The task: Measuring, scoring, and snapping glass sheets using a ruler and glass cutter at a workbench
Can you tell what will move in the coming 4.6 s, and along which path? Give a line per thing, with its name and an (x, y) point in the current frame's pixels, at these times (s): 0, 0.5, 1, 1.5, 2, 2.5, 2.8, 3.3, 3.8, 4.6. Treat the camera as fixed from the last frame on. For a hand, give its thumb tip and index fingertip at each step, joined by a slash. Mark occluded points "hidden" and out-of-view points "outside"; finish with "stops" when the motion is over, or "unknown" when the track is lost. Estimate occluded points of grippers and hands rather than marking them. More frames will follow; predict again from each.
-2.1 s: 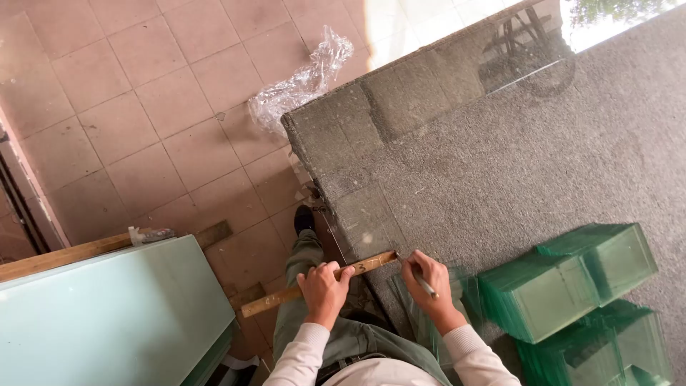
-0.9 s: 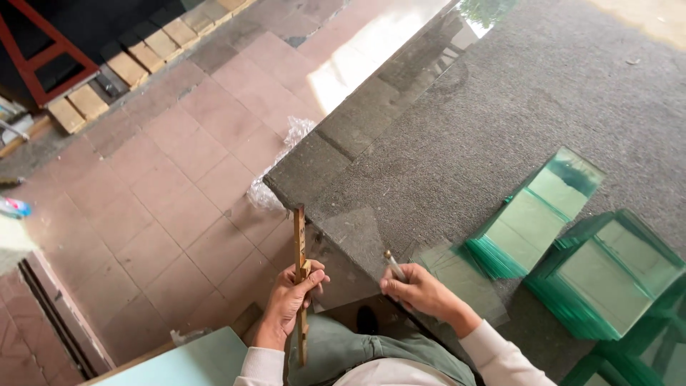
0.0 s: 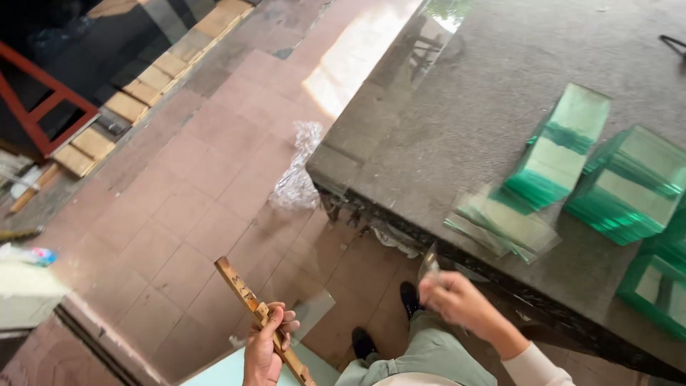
wooden ruler: (265, 322) (278, 326) (296, 319) (303, 328) (312, 328) (310, 327) (325, 313) (422, 257) (444, 196) (436, 158)
metal pen-style glass cutter: (430, 266) (436, 300) (448, 285) (426, 286) (425, 300) (450, 288) (447, 317) (567, 284) (580, 273) (580, 273)
small clear glass pane: (300, 295) (318, 309) (344, 311) (357, 323) (358, 326) (344, 309) (363, 289) (456, 256) (539, 232) hidden
small bundle of glass panes: (502, 224) (502, 224) (502, 224) (502, 224) (502, 224) (502, 224) (502, 224) (502, 224) (502, 224) (489, 217)
left hand: (280, 307)/(282, 306) (297, 314)/(301, 315) (323, 319)/(327, 323) (328, 331)/(331, 336) (336, 329)/(339, 334) (328, 319)/(332, 319) (348, 302)/(350, 301) (455, 270)/(447, 262) (488, 197)/(475, 190) (481, 230)/(471, 239)
right hand: (421, 284)/(425, 303) (447, 315)/(436, 305) (474, 269)/(442, 282) (455, 273)/(416, 277) (417, 295)/(410, 318) (437, 290)/(440, 301) (444, 329)/(440, 325) (568, 285)/(569, 283) (545, 223)/(536, 218) (523, 214)/(540, 209)

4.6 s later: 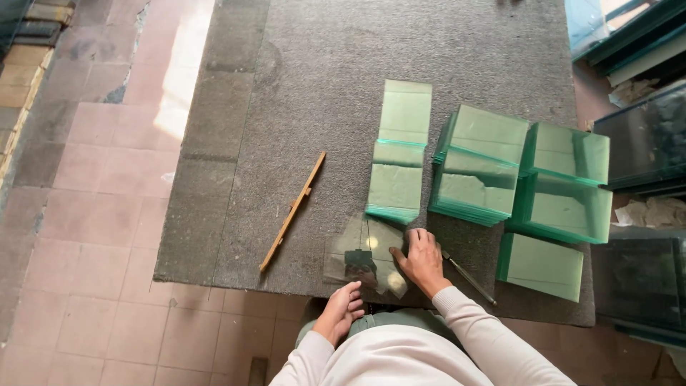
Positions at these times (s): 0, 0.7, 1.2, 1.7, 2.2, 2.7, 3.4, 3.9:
small bundle of glass panes: (367, 255) (356, 265) (356, 269) (346, 251) (345, 246) (355, 253) (353, 253) (427, 285)
left hand: (360, 283)/(359, 285) (360, 271)/(372, 273) (359, 290)/(362, 284) (360, 281)/(345, 264) (308, 233)/(325, 222) (338, 238)/(337, 233) (327, 252)/(327, 237) (403, 288)/(394, 274)
right hand: (391, 249)/(407, 233) (359, 260)/(373, 238) (370, 277)/(379, 252) (367, 267)/(366, 246) (361, 270)/(364, 244) (367, 274)/(394, 235) (373, 267)/(380, 255) (460, 296)/(474, 298)

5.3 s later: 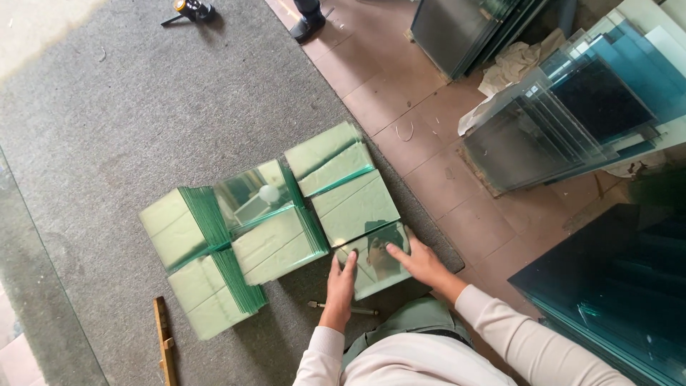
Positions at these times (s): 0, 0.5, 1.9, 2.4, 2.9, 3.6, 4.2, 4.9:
wooden ruler: (167, 359) (167, 359) (179, 360) (172, 371) outside outside outside outside
metal pen-style glass cutter: (345, 308) (345, 308) (345, 308) (345, 308) (345, 308) (345, 308) (309, 322) outside
long clear glass strip: (32, 289) (32, 289) hidden hidden (107, 273) (95, 305) stops
left hand: (354, 254)/(335, 254) (343, 292)/(335, 287) unknown
right hand: (390, 243)/(404, 232) (433, 234)/(432, 226) outside unknown

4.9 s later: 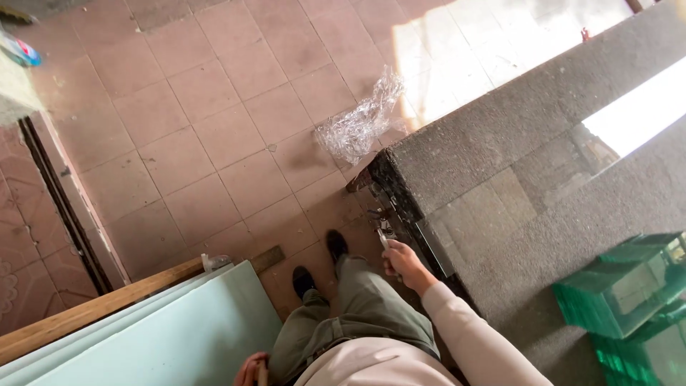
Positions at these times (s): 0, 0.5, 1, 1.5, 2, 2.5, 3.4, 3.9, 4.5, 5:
wooden ruler: (263, 374) (242, 345) (217, 308) (300, 266) (421, 334) (448, 289) (580, 278) (416, 271) (402, 240) (400, 235)
metal pen-style glass cutter: (386, 244) (388, 242) (391, 239) (394, 235) (527, 308) (598, 307) (582, 274) (564, 295) (535, 225) (495, 203)
right hand: (387, 246)/(386, 253) (375, 204)/(372, 212) (375, 217)/(377, 220) (402, 256)/(393, 237) (552, 319)/(541, 315) (640, 328)/(621, 321) (596, 280)/(588, 279) (588, 274)/(571, 264) (542, 223)/(538, 221) (495, 200)/(486, 199)

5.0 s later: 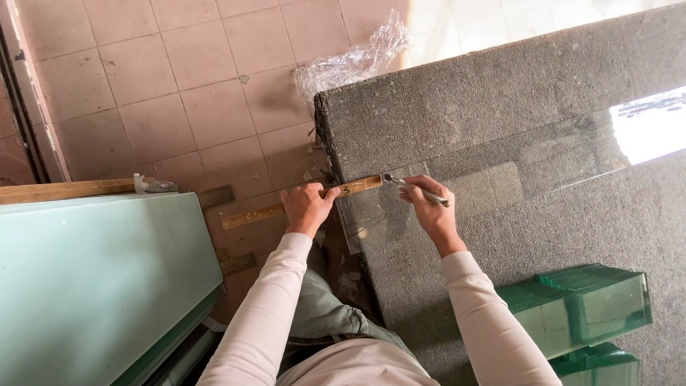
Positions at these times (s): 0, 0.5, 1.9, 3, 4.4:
wooden ruler: (302, 202) (301, 202) (272, 242) (300, 205) (341, 209)
metal pen-style glass cutter: (417, 191) (401, 193) (393, 298) (419, 197) (445, 309)
long clear glass strip: (525, 166) (525, 166) (525, 166) (525, 166) (544, 164)
small clear glass pane: hidden hidden (342, 289) (428, 298) (428, 298)
left hand: (337, 188)/(324, 200) (337, 189)/(323, 201) (290, 252)/(289, 250) (337, 191)/(323, 202) (352, 222)/(350, 222)
right hand: (409, 185)/(401, 182) (389, 187)/(389, 187) (377, 300)/(374, 295) (417, 184)/(404, 186) (441, 313)/(424, 304)

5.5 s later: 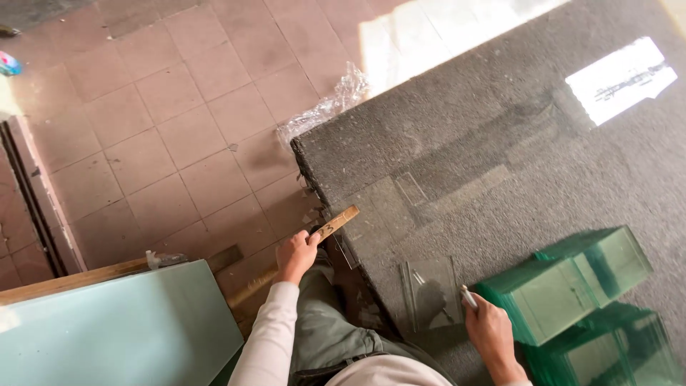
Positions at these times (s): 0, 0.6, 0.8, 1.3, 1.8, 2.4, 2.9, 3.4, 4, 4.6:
wooden ruler: (297, 253) (296, 230) (297, 229) (309, 250) (328, 258) (265, 274) (304, 262) (297, 228) (299, 227) (332, 291)
metal pen-style glass cutter: (469, 299) (389, 194) (379, 193) (394, 222) (445, 284) (410, 295) (460, 292) (433, 221) (382, 195) (426, 269)
small clear glass pane: hidden hidden hidden hidden hidden (365, 300) (439, 290) stops
left hand: (316, 234)/(309, 247) (325, 210)/(315, 220) (326, 209)/(315, 220) (341, 230)/(328, 241) (349, 259)/(331, 258) (280, 281)/(279, 281) (325, 243)/(315, 256) (329, 206)/(318, 221) (330, 206)/(318, 219) (366, 272)/(351, 285)
right hand: (468, 305)/(465, 306) (382, 183)/(377, 190) (365, 190)/(367, 191) (379, 216)/(383, 221) (428, 274)/(426, 282) (401, 301)/(393, 300) (451, 306)/(453, 312) (421, 206)/(410, 216) (368, 193)/(370, 193) (412, 261)/(412, 263)

